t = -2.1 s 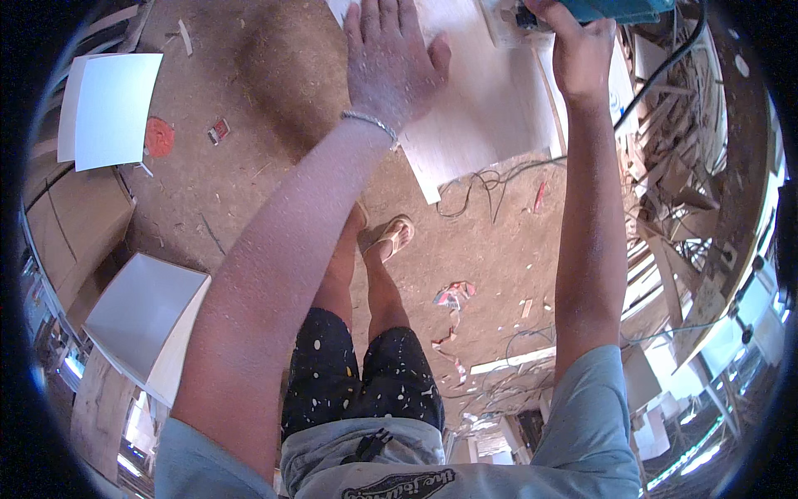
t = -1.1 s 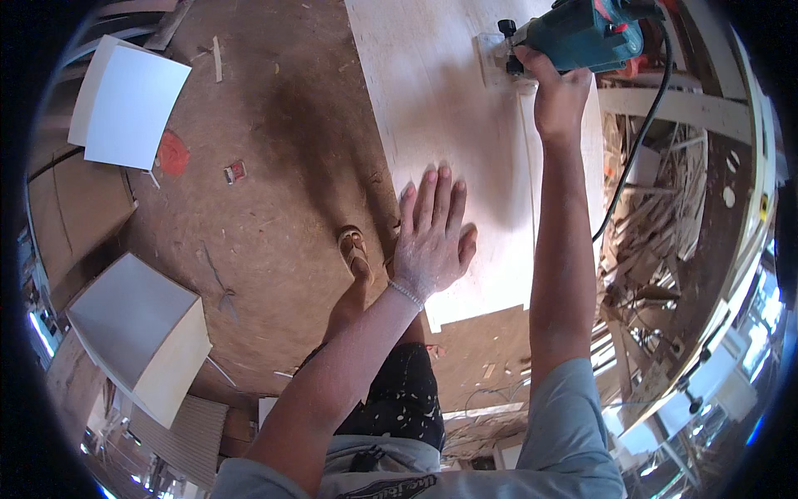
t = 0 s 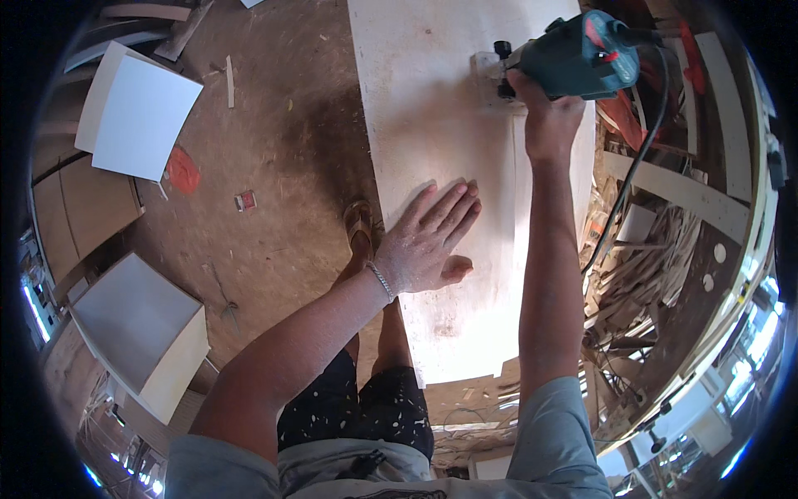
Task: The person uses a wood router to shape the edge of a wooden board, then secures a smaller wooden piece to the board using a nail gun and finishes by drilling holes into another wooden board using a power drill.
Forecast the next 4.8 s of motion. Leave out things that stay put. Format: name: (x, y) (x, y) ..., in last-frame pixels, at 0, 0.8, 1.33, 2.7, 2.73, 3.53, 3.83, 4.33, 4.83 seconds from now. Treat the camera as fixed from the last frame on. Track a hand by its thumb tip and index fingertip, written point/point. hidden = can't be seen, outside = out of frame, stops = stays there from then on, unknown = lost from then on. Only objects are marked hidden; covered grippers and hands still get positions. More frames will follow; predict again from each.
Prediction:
teal wood router: (567, 60) outside outside outside outside outside outside outside outside
right hand: (512, 73)/(528, 61) outside outside outside outside outside outside outside outside

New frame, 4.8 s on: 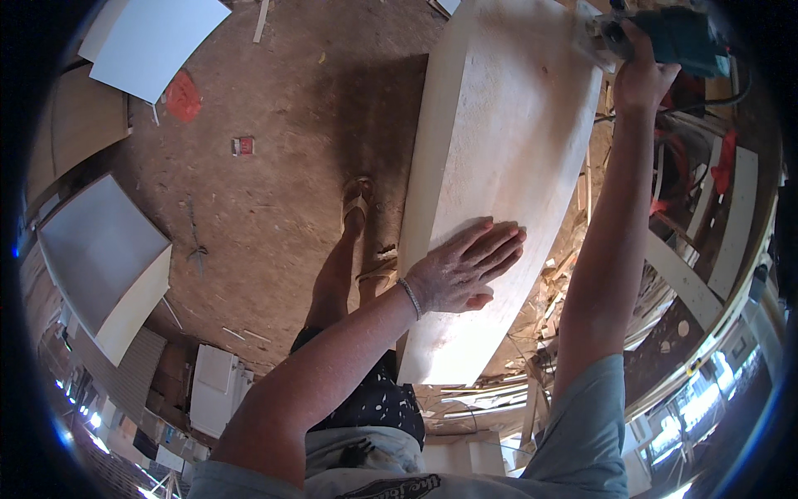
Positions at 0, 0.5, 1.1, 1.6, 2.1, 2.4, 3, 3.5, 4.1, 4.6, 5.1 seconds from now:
teal wood router: (666, 37) (662, 35) outside outside outside outside outside outside (626, 481) outside outside
left hand: (494, 304)/(519, 246) (492, 306)/(521, 247) (496, 304)/(520, 247) (499, 300)/(523, 247) (499, 297)/(522, 247) (499, 299)/(521, 248) (499, 301)/(522, 247) (503, 300)/(526, 248) (496, 293)/(522, 245) (416, 435)/(418, 422) outside
right hand: (637, 29)/(652, 21) (627, 20)/(646, 9) outside outside outside outside outside outside (618, 474)/(649, 461) outside outside

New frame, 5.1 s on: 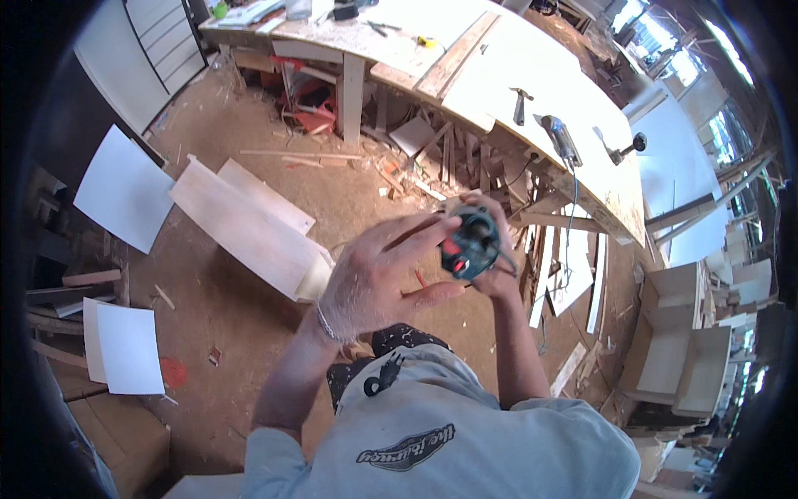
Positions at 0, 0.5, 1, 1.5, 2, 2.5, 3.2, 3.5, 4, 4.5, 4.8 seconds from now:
teal wood router: (471, 241) (531, 203) (565, 132) (528, 104) (506, 70) (505, 78) (506, 76) (506, 76) (506, 76) hidden hidden
blue pneumatic nail gun: (560, 138) (560, 138) (560, 138) (560, 138) (560, 138) (554, 133) (537, 156) (417, 159) (317, 149) (294, 113) (235, 97)
left hand: (448, 275)/(445, 218) (531, 229)/(529, 216) (568, 141)/(568, 129) (511, 97)/(524, 120) (516, 82)/(498, 80) (508, 93)/(490, 82) (376, 307)/(372, 310) (320, 278)/(308, 281) (297, 231)/(277, 232) (248, 204)/(230, 203) (227, 186)/(213, 182)
right hand: (444, 249)/(470, 200) (504, 212)/(530, 181) (545, 144)/(563, 127) (526, 106)/(521, 87) (552, 148)/(552, 149) (551, 142)/(558, 138) (538, 155)/(537, 158) (433, 163)/(419, 158) (327, 150)/(324, 150) (298, 116)/(298, 117) (239, 101)/(240, 103)

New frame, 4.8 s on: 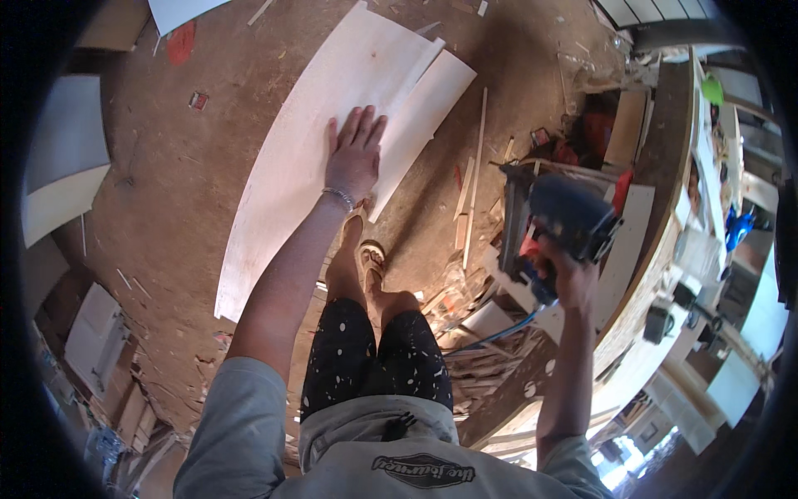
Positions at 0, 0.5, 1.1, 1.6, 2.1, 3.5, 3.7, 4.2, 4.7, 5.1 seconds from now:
blue pneumatic nail gun: (561, 222) (499, 52) (483, 57) (487, 61) (474, 69) (436, 133) (425, 144) (411, 173) (386, 205) (378, 233)
left hand: (375, 150)/(383, 116) (407, 109)/(417, 71) (408, 118)/(420, 76) (408, 124)/(420, 77) (389, 131)/(395, 99) (351, 210)/(356, 179) (349, 215)/(354, 184) (338, 241)/(342, 211) (323, 280)/(325, 253) (309, 300)/(304, 275)
right hand: (546, 238)/(542, 228) (498, 66)/(498, 59) (487, 70)/(487, 61) (492, 76)/(491, 62) (478, 85)/(478, 72) (435, 160)/(437, 144) (423, 170)/(428, 148) (410, 203)/(416, 175) (386, 232)/(388, 213) (376, 261)/(382, 245)

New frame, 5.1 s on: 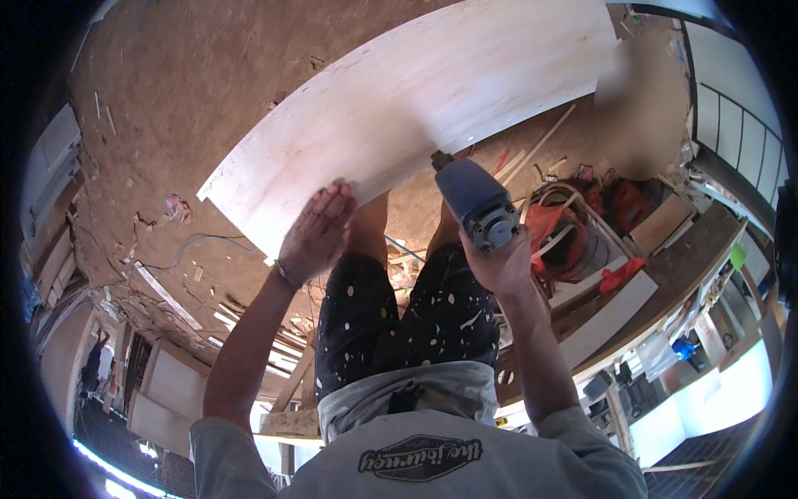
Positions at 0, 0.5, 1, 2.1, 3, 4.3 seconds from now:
blue pneumatic nail gun: (476, 202) (438, 224) (400, 243) (352, 268) (316, 292) (281, 308)
left hand: (339, 228)/(349, 196) (269, 130)/(264, 112) (266, 127)/(265, 114) (265, 125)/(268, 107) (264, 121)/(272, 110) (183, 230)/(189, 214)
right hand: (461, 232)/(478, 219) (430, 255)/(443, 238) (395, 271)/(406, 252) (342, 291)/(355, 286) (310, 315)/(320, 304) (269, 308)/(285, 303)

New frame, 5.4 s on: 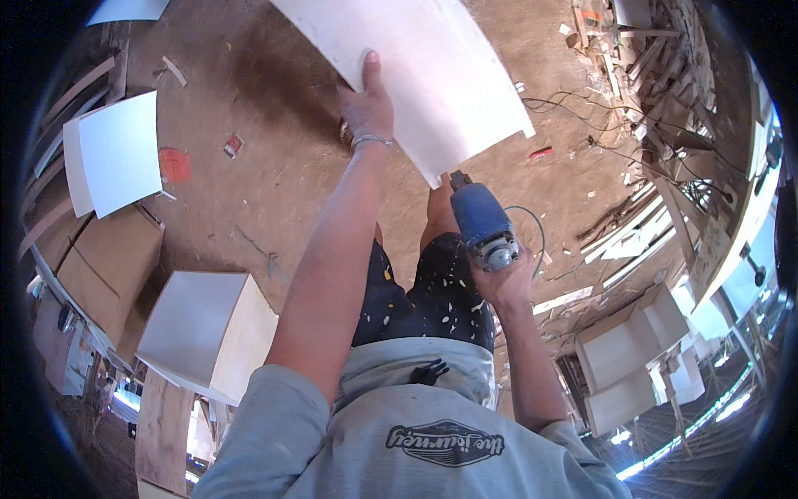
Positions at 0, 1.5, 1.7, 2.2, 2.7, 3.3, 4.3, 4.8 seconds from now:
blue pneumatic nail gun: (481, 223) (479, 212) (502, 218) (499, 200) (495, 195) (511, 184) (461, 221) (480, 218)
left hand: (374, 54)/(346, 70) (372, 53)/(344, 63) (375, 54)/(342, 69) (406, 78)/(357, 86) (407, 80)/(355, 87) (404, 79)/(355, 85) (411, 78)/(359, 85) (408, 84)/(361, 88)
right hand: (470, 253)/(491, 242) (469, 245)/(491, 226) (484, 248)/(506, 232) (488, 228)/(507, 224) (493, 225)/(505, 221) (509, 211)/(523, 207) (458, 252)/(472, 222) (463, 248)/(486, 232)

